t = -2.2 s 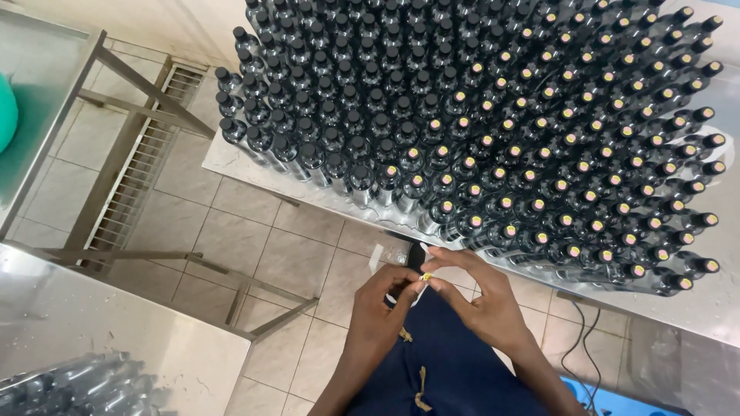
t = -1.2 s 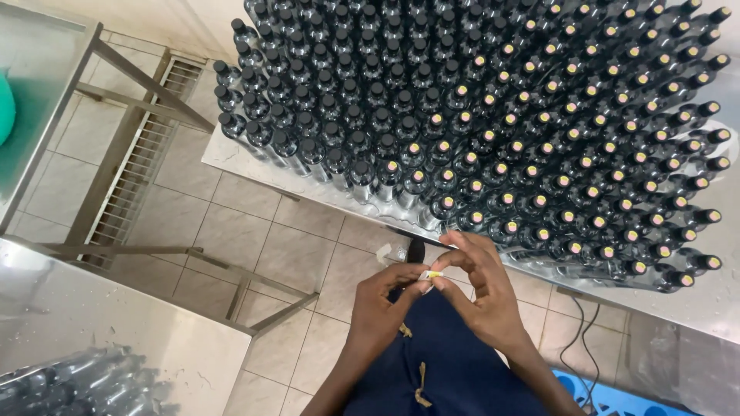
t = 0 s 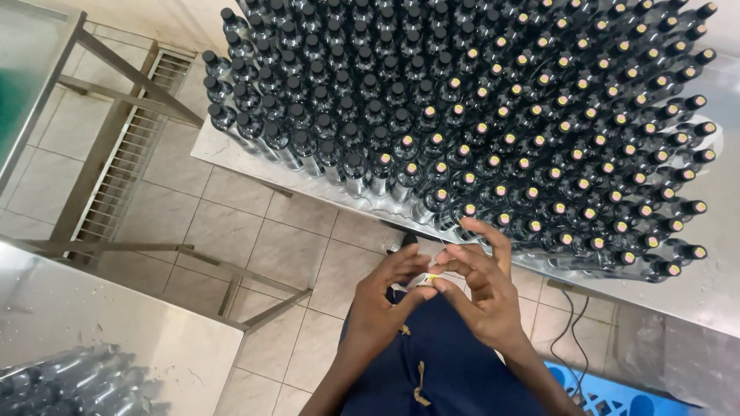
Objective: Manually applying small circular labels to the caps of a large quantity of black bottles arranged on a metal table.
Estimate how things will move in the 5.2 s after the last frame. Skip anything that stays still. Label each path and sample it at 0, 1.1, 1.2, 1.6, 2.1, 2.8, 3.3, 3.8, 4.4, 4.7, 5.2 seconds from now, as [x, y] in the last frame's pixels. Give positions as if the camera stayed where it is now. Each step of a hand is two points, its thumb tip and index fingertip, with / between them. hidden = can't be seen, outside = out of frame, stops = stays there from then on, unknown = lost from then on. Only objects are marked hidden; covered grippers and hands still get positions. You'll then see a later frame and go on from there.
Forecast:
white backing strip of round labels: [425, 281] [326, 267] [317, 259] [308, 204] [315, 183] [304, 170] [268, 163] [233, 177] [237, 173] [246, 166] [269, 168]
small round yellow and pink label: [432, 277] [360, 156] [357, 158] [345, 146] [352, 158] stops
left hand: [432, 286]/[420, 250] [326, 260]/[328, 269] [316, 250]/[319, 259] [309, 198]/[309, 209] [316, 177]/[313, 187] [303, 164]/[302, 175] [269, 157]/[269, 170] [237, 170]/[235, 180] [239, 168]/[238, 177] [247, 162]/[247, 171] [270, 162]/[268, 171]
right hand: [440, 280]/[451, 249] [359, 156]/[363, 132] [354, 153]/[357, 131] [357, 157]/[347, 145] [369, 134]/[371, 117] [383, 130]/[385, 112] [396, 122]/[405, 104] [406, 116]/[415, 97] [409, 109]/[415, 97] [404, 116]/[416, 96] [408, 121]/[415, 104]

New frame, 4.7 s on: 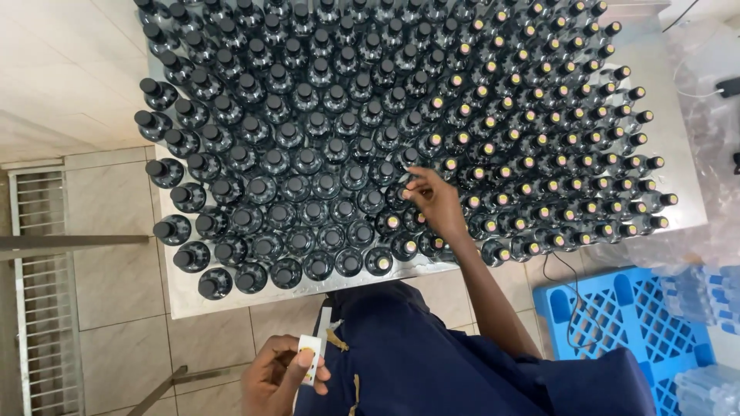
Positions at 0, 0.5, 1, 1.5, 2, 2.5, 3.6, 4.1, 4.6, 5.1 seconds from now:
white backing strip of round labels: [310, 352] [336, 342] [347, 335] [348, 333] [350, 331] [349, 334] [342, 349] [352, 336] [348, 358] [340, 365]
left hand: [312, 350]/[312, 354] [337, 337]/[334, 343] [347, 334]/[345, 337] [348, 329]/[348, 332] [351, 326]/[350, 330] [351, 331]/[350, 337] [345, 344]/[342, 350] [353, 334]/[343, 345] [347, 359]/[338, 323] [341, 359]/[339, 353]
right hand: [406, 195]/[409, 170] [410, 196]/[411, 178] [407, 193]/[410, 172] [404, 195]/[407, 174] [404, 185]/[404, 168] [417, 163]/[417, 159] [409, 149]/[409, 153] [386, 321]/[375, 305] [358, 355]/[346, 342] [352, 365]/[346, 358]

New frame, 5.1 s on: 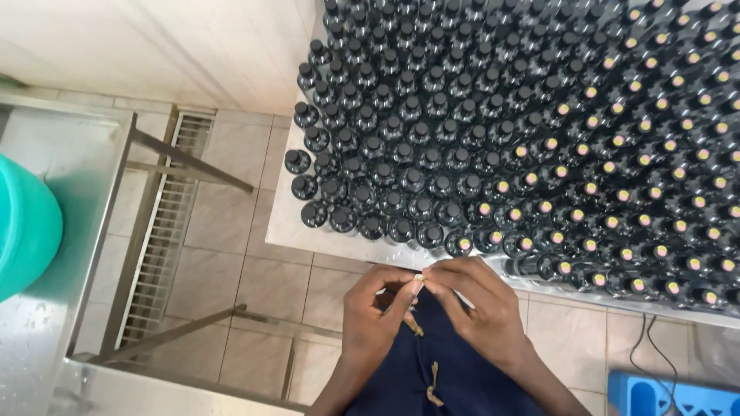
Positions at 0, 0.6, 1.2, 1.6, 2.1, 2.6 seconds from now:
white backing strip of round labels: [416, 285] [424, 289] [426, 285] [431, 290] [434, 289] [441, 290]
left hand: [416, 284]/[415, 281] [430, 295]/[418, 280] [432, 283]/[423, 291] [443, 291]/[416, 296] [440, 281]/[440, 280] [451, 283]/[430, 294]
right hand: [430, 284]/[426, 277] [440, 294]/[443, 275] [445, 282]/[453, 261] [450, 290]/[469, 242] [456, 278]/[472, 247] [462, 283]/[481, 246]

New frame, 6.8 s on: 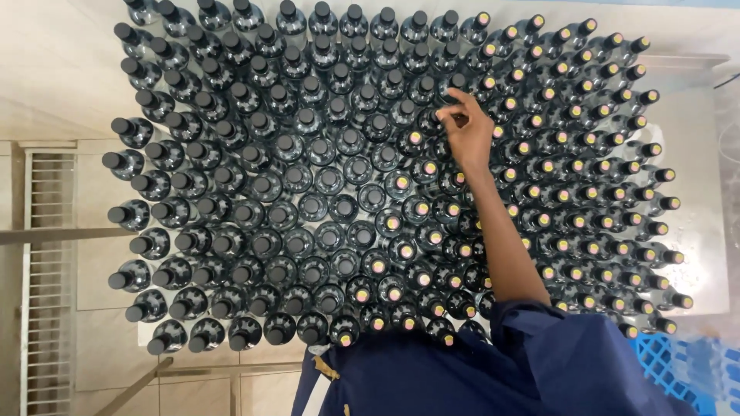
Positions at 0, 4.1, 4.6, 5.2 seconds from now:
right hand: [440, 111]/[450, 92] [460, 114]/[458, 123] outside outside

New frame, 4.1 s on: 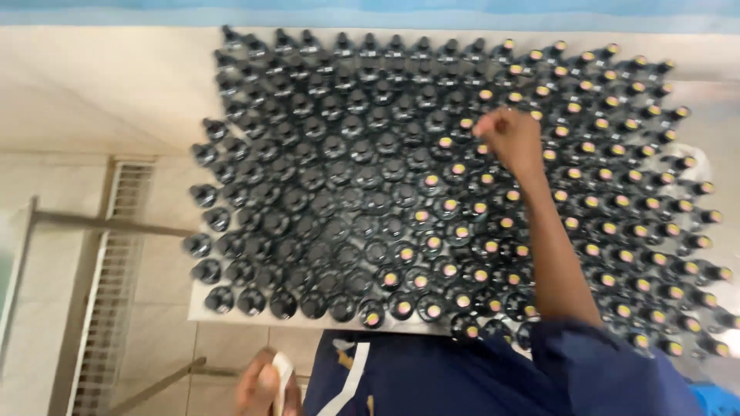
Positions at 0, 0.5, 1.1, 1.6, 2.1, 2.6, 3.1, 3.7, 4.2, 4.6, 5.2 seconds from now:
white backing strip of round labels: [283, 376] outside outside outside outside outside outside outside outside outside outside
left hand: [273, 369]/[278, 366] [254, 404]/outside outside outside outside outside outside outside outside outside outside
right hand: [483, 126]/[481, 134] outside outside outside outside outside outside outside outside outside/[329, 408] outside/[339, 415]

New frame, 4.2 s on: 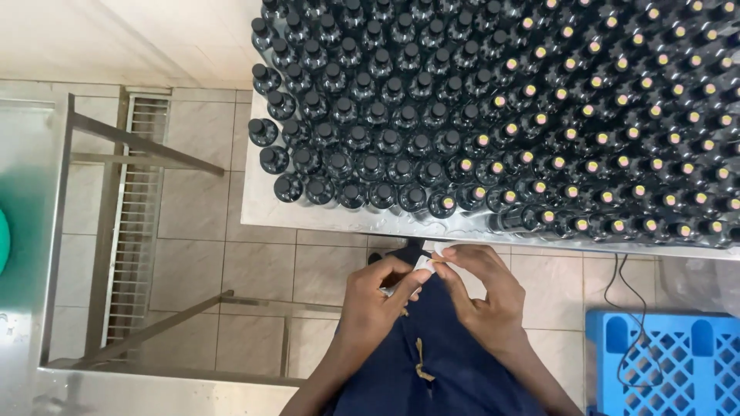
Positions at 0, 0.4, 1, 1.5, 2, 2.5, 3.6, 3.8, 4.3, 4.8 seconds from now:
white backing strip of round labels: [423, 268] [426, 271] [432, 267] [444, 272] [440, 269] [445, 281] [376, 293] [373, 294] [379, 287] [382, 285]
left hand: [427, 275]/[416, 287] [431, 281]/[412, 293] [433, 270]/[435, 261] [436, 275]/[445, 270] [443, 273]/[432, 287] [454, 287]/[434, 276] [380, 291]/[376, 309] [375, 290]/[373, 307] [382, 286]/[378, 303] [386, 283]/[381, 300]
right hand: [438, 267]/[445, 254] [437, 281]/[455, 225] [448, 269]/[467, 231] [457, 273]/[473, 238] [462, 273]/[470, 248] [463, 280]/[489, 243] [421, 194]/[431, 171] [417, 191]/[422, 172] [417, 193]/[411, 176] [426, 176]/[434, 158]

